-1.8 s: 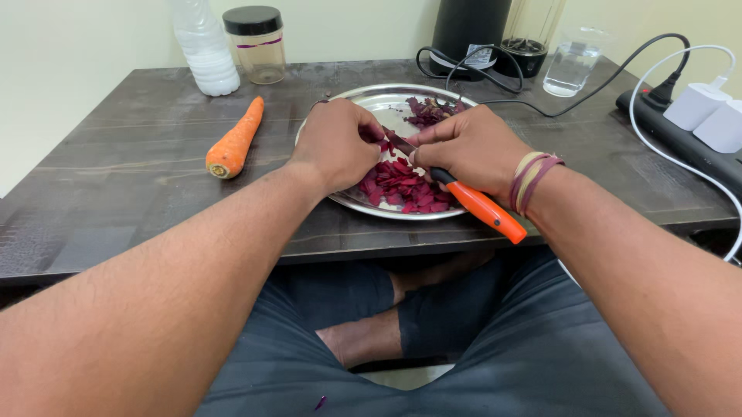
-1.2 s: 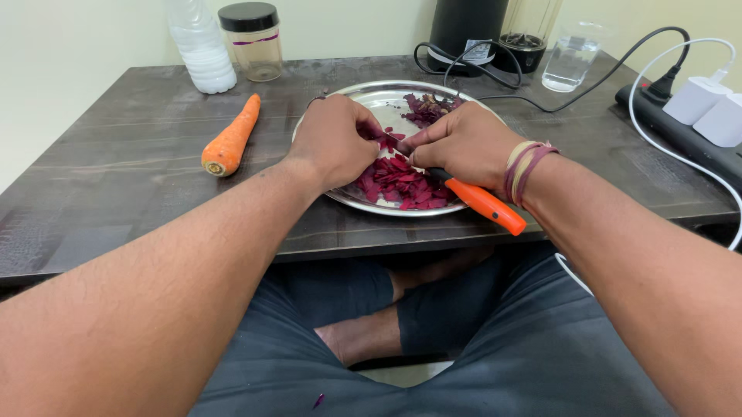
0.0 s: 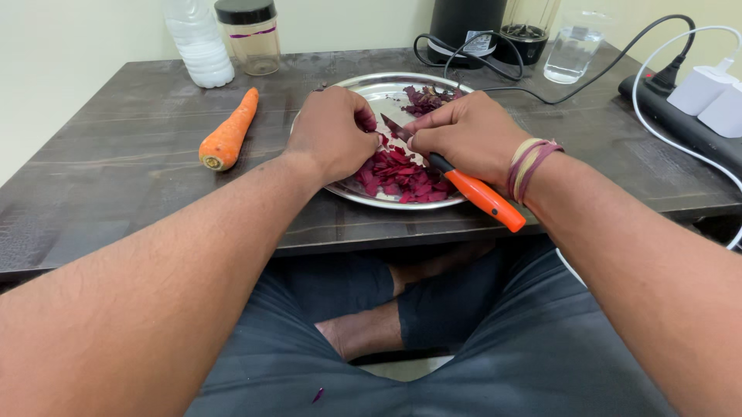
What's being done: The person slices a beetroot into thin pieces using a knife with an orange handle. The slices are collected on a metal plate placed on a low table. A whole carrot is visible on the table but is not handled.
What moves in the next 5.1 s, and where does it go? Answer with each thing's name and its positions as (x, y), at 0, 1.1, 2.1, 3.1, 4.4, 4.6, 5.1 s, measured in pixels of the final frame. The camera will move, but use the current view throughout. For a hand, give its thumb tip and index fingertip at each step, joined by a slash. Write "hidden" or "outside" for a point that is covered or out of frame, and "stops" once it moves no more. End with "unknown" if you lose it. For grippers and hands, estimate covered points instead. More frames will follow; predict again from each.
knife with orange handle: (454, 176) (455, 177) (454, 178) (458, 178) hidden hidden (467, 151)
left hand: (373, 139)/(368, 131) (366, 135)/(365, 126) (362, 136)/(371, 128) (358, 127)/(364, 115) (418, 150)/(416, 121) (408, 140)/(398, 113) (411, 126)/(395, 89)
right hand: (413, 146)/(408, 139) (413, 152)/(408, 149) (414, 155)/(408, 145) (417, 153)/(418, 148) (430, 137)/(441, 137) (438, 135)/(435, 135) (432, 115)/(438, 112)

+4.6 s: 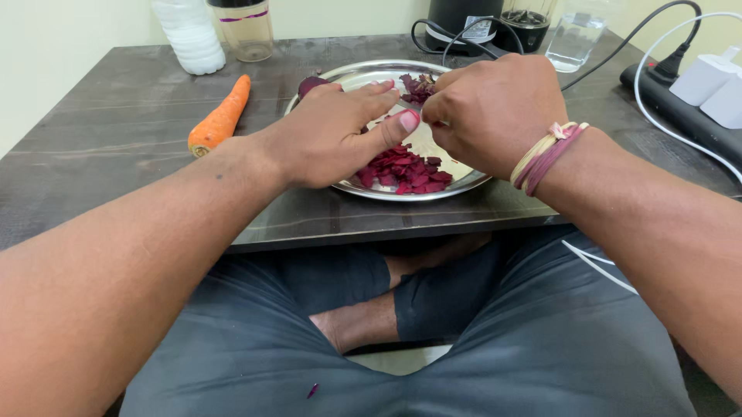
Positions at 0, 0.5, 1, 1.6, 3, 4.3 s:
knife with orange handle: hidden (467, 139) (475, 136) (481, 122) (454, 164) (451, 159)
small beetroot piece: hidden hidden hidden (359, 132) (372, 123) (372, 121)
left hand: (406, 127)/(396, 100) (409, 111)/(393, 74) (422, 139)/(413, 89) (345, 127)/(355, 105) (365, 127)/(366, 115) (366, 124)/(367, 115)
right hand: (437, 122)/(435, 122) (432, 101)/(437, 99) (430, 99)/(423, 108) (451, 87)/(444, 104) (412, 139)/(395, 128) (408, 133)/(407, 147)

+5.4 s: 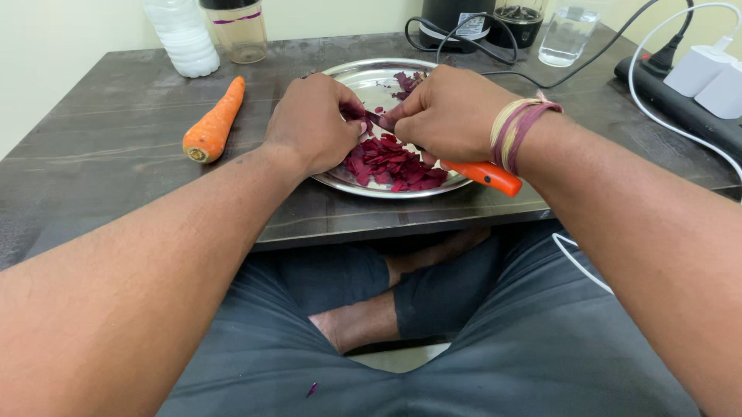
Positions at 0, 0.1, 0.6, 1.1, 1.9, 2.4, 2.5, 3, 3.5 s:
right hand: (398, 129)/(401, 138) (399, 133)/(394, 132) (403, 140)/(392, 133) (409, 140)/(403, 132) (404, 139)/(388, 133) (414, 144)/(397, 136) (415, 145)/(401, 136) (410, 131)/(396, 124) (410, 143)/(394, 133)

